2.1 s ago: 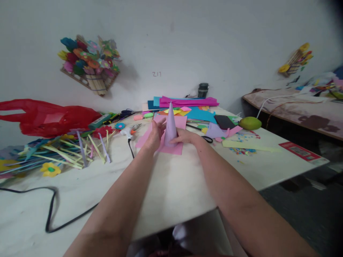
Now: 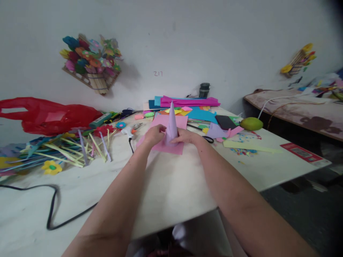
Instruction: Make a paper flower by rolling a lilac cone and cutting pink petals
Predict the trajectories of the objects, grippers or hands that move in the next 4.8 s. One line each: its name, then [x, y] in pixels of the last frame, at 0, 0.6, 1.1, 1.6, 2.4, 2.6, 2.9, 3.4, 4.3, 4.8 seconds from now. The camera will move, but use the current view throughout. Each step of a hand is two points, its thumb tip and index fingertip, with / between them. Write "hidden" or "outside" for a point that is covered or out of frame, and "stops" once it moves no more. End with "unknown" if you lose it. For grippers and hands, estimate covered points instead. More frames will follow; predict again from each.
lilac paper cone: [172, 127] [173, 126] [173, 126] [173, 126] [197, 111] [200, 113] [199, 118] [195, 119] stops
pink paper sheet: [164, 138] [164, 138] [164, 138] [164, 138] [164, 138] [164, 138] [164, 138] [164, 138] [167, 129] [168, 123]
left hand: [162, 134]/[166, 129] [165, 143]/[166, 135] [166, 145]/[165, 135] [166, 145]/[166, 134] [166, 145]/[167, 132] [165, 145]/[167, 132] [165, 145]/[167, 132] [166, 145]/[167, 134] [175, 145]/[169, 133] [164, 131]/[167, 126]
right hand: [170, 143]/[165, 131] [170, 143]/[165, 130] [170, 143]/[165, 131] [170, 143]/[165, 132] [187, 117]/[195, 116] [192, 119]/[204, 117] [193, 120]/[205, 114] [185, 124]/[187, 126] [178, 132]/[177, 130] [177, 123]/[177, 120]

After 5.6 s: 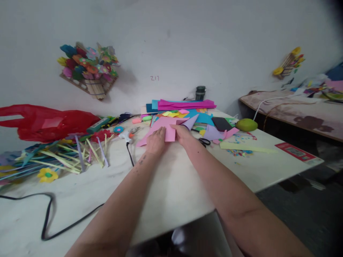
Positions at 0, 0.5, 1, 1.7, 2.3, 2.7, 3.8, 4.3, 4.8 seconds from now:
pink paper sheet: [165, 127] [167, 129] [166, 115] [167, 121] [167, 124] [163, 123] [154, 121] [147, 122] [147, 120]
left hand: [163, 138]/[166, 127] [169, 125]/[158, 122] [165, 111]/[167, 112] [170, 132]/[172, 135] [171, 131]/[169, 136] [166, 133]/[168, 130] [158, 125]/[161, 130] [149, 125]/[156, 125] [146, 127]/[146, 123]

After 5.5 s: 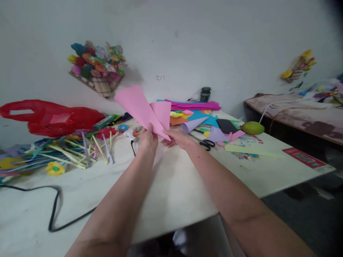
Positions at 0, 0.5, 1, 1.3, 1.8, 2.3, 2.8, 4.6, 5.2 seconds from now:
pink paper sheet: [147, 114] [147, 116] [141, 113] [138, 107] [132, 98] [138, 126] [134, 112] [143, 118] [156, 117]
left hand: [150, 124]/[148, 120] [142, 122]/[151, 120] [143, 120]/[146, 119] [147, 119]/[149, 121] [144, 115]/[151, 113] [139, 120]/[145, 119] [126, 112]/[125, 112] unknown
right hand: [161, 130]/[162, 135] [162, 132]/[164, 135] [164, 132]/[164, 135] [167, 127]/[167, 127] [165, 130]/[167, 131] [164, 132]/[165, 135] [166, 131]/[166, 133] [170, 127]/[175, 129] [171, 122]/[176, 126]

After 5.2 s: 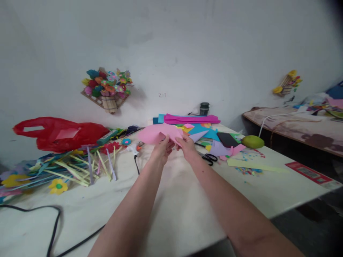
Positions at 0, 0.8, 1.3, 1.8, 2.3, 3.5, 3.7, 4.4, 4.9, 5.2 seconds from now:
pink paper sheet: [160, 133] [155, 137] [157, 132] [158, 136] [155, 136] [159, 128] [157, 134] [144, 123] [142, 129] [145, 130]
left hand: [169, 132]/[171, 139] [168, 136]/[164, 142] [165, 136]/[164, 139] [165, 138]/[164, 138] [159, 135]/[159, 137] [172, 141]/[168, 141] [168, 138]/[166, 142] [145, 126]/[143, 123] [140, 129]/[137, 126] [143, 132]/[140, 129]
right hand: [174, 137]/[178, 141] [167, 141]/[173, 145] [167, 141]/[169, 142] [167, 142]/[166, 145] [164, 147]/[167, 151] [164, 146]/[166, 149] [162, 148]/[166, 150] [163, 153]/[167, 155] [165, 151]/[167, 155] [168, 143]/[169, 141]

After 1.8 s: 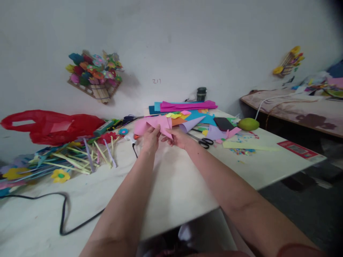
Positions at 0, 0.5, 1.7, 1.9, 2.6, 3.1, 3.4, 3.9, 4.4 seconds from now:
pink paper sheet: [153, 124] [151, 123] [154, 115] [152, 122] [138, 110] [137, 117] [140, 118] [144, 113] [146, 115]
left hand: [160, 125]/[160, 125] [155, 122]/[155, 125] [167, 127]/[164, 128] [164, 125]/[162, 128] [140, 113]/[137, 111] [135, 117]/[132, 115] [139, 120]/[135, 117] [147, 118]/[144, 117] [152, 119]/[149, 117]
right hand: [163, 128]/[162, 132] [161, 134]/[164, 138] [160, 132]/[163, 136] [159, 134]/[163, 137] [160, 140]/[164, 141] [162, 138]/[164, 141] [164, 130]/[165, 128] [167, 126]/[167, 127] [166, 127]/[171, 130]

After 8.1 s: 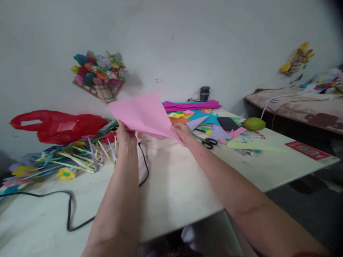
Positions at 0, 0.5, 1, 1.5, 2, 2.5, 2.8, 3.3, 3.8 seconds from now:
pink paper sheet: [145, 116] [152, 112] [151, 111] [150, 113] [142, 114] [139, 116] [138, 117] [146, 114] [138, 116]
left hand: [118, 119]/[123, 119] [140, 119]/[151, 122] [147, 121]/[150, 122] [142, 124]/[148, 127] [137, 122]/[143, 131] [133, 123]/[140, 131] [132, 124]/[138, 131] [139, 121]/[146, 131] [130, 123]/[138, 129]
right hand: [170, 126]/[172, 129] [173, 124]/[175, 126] [172, 125]/[174, 127] [168, 129]/[171, 130] [163, 130]/[165, 123] [156, 148]/[159, 144] [158, 147]/[160, 145] [156, 144]/[159, 132] [158, 145]/[159, 135]

